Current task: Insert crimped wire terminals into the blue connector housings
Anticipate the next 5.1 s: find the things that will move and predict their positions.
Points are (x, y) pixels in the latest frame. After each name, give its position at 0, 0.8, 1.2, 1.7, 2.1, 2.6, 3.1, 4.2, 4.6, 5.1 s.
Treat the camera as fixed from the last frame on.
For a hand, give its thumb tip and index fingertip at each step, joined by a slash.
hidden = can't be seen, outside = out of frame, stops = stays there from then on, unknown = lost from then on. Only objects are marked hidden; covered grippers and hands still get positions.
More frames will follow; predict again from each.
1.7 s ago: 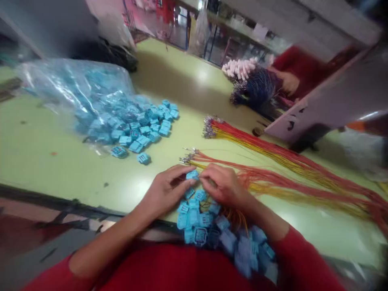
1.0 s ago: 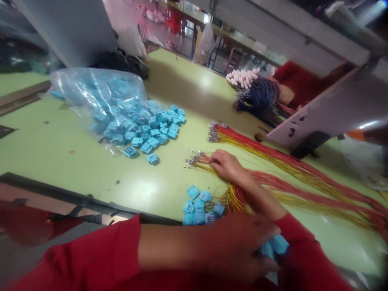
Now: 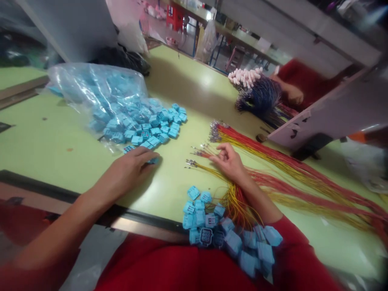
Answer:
blue connector housing: (154, 161) (177, 166) (188, 171) (192, 174) (193, 174) (194, 174) (195, 175) (211, 187) (273, 261) hidden
yellow crimped wire set: hidden (200, 166) (201, 171) (200, 174) (201, 171) (208, 172) (208, 172) (228, 182) hidden hidden
left hand: (155, 161)/(161, 159) (181, 170)/(180, 162) (193, 177)/(192, 165) (195, 180)/(198, 169) (197, 178)/(197, 169) (200, 180)/(196, 170) (200, 180)/(195, 171) (219, 194)/(218, 184) outside/(276, 272) (250, 229)/(252, 221)
right hand: (211, 158)/(214, 152) (201, 170)/(202, 171) (204, 173)/(203, 176) (203, 178)/(203, 179) (202, 176)/(201, 175) (212, 176)/(211, 181) (213, 174)/(212, 180) (228, 168)/(226, 173) (221, 157)/(218, 155) (216, 158)/(216, 161)

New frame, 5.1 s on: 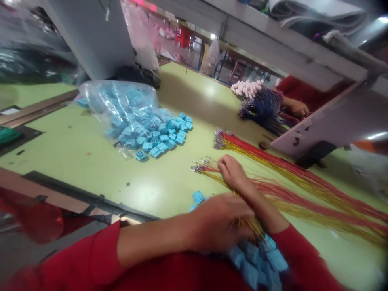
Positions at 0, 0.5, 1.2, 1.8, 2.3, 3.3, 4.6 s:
blue connector housing: (171, 144) (174, 147) (182, 154) (196, 173) (198, 175) (201, 178) (206, 180)
left hand: (254, 233)/(255, 226) (171, 154)/(176, 147) (183, 157)/(183, 154) (199, 181)/(197, 170) (200, 182)/(202, 169) (204, 184)/(203, 174) (207, 187)/(209, 177)
right hand: (220, 164)/(219, 167) (213, 179)/(213, 178) (210, 173)/(210, 172) (212, 175)/(215, 180) (213, 180)/(214, 184) (211, 181)/(213, 181) (216, 186)/(213, 190)

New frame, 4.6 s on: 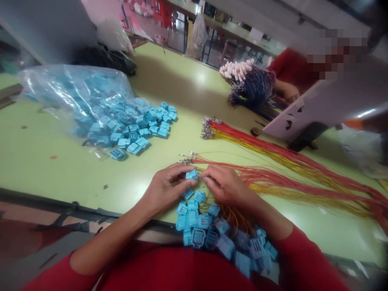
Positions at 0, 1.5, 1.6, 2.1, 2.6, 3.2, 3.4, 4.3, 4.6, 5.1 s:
blue connector housing: (142, 142) (142, 142) (142, 142) (145, 143) (157, 147) (180, 166) (182, 168) (186, 173) stops
yellow crimped wire set: hidden hidden hidden hidden (191, 164) (195, 168) (195, 169) (195, 171) (196, 169) (198, 170)
left hand: (195, 181)/(197, 170) (177, 176)/(184, 170) (156, 158)/(160, 150) (144, 144)/(147, 146) (153, 148)/(159, 138) (183, 173)/(183, 162) (184, 175)/(185, 163) (187, 177)/(193, 167) (188, 177)/(188, 168) (189, 175)/(188, 167)
right hand: (204, 179)/(202, 183) (206, 154)/(206, 156) (208, 153)/(209, 156) (210, 150)/(210, 147) (193, 163)/(193, 165) (199, 170)/(200, 173) (201, 174)/(200, 175) (198, 180)/(198, 179) (194, 175)/(196, 170) (206, 173)/(202, 178)

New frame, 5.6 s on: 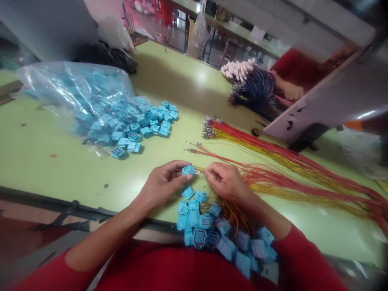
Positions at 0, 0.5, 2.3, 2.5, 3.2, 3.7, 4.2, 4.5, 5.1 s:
blue connector housing: (164, 132) (164, 132) (157, 140) (153, 144) (160, 152) (177, 164) (181, 166) (186, 170) (184, 169)
left hand: (193, 178)/(190, 167) (193, 178)/(192, 169) (156, 143)/(162, 141) (153, 148)/(157, 142) (166, 150)/(166, 147) (181, 165)/(180, 159) (184, 171)/(184, 162) (188, 177)/(187, 166) (189, 170)/(185, 167)
right hand: (209, 174)/(208, 179) (208, 176)/(206, 181) (196, 169)/(198, 169) (197, 167)/(199, 169) (202, 169)/(202, 172) (196, 168)/(195, 170) (201, 174)/(200, 178) (201, 177)/(199, 180) (204, 170)/(203, 173)

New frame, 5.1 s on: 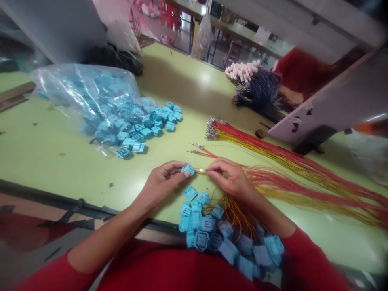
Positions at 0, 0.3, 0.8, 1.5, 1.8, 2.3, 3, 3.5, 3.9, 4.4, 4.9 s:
blue connector housing: (188, 171) (192, 173) (193, 172) (196, 176) (248, 228) hidden hidden hidden hidden hidden hidden
blue connector housing: hidden hidden hidden hidden hidden hidden (154, 154) (162, 144) (176, 170) (182, 173) (183, 175)
left hand: (192, 172)/(189, 168) (196, 176)/(193, 169) (197, 178)/(194, 169) (200, 179)/(198, 173) (252, 242)/(249, 223) (198, 182)/(203, 167) (161, 156)/(156, 132) (166, 151)/(171, 142) (182, 176)/(183, 164) (185, 179)/(187, 167) (185, 181)/(188, 168)
right hand: (208, 172)/(206, 174) (207, 177)/(202, 181) (210, 178)/(206, 183) (208, 178)/(207, 180) (221, 162)/(220, 161) (211, 165)/(210, 163) (203, 178)/(206, 175) (205, 171)/(207, 170) (196, 173)/(198, 172) (200, 181)/(202, 187) (200, 181)/(205, 189)

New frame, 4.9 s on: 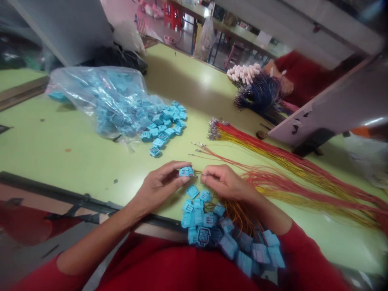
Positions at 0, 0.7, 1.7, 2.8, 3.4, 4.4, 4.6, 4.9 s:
blue connector housing: (186, 172) (192, 176) (193, 173) (194, 175) (196, 177) hidden hidden hidden
yellow crimped wire set: (199, 173) (201, 174) (204, 173) (203, 174) (210, 175) hidden hidden hidden
left hand: (188, 178)/(191, 166) (193, 182)/(196, 170) (197, 178)/(196, 171) (197, 181)/(197, 172) (202, 185)/(201, 177) (170, 164)/(168, 155) (162, 157)/(151, 152) (162, 153)/(156, 151)
right hand: (203, 179)/(207, 186) (203, 182)/(206, 185) (207, 181)/(214, 190) (203, 183)/(206, 189) (217, 177)/(215, 181) (200, 173)/(203, 175) (200, 172)/(203, 174) (199, 170)/(201, 171)

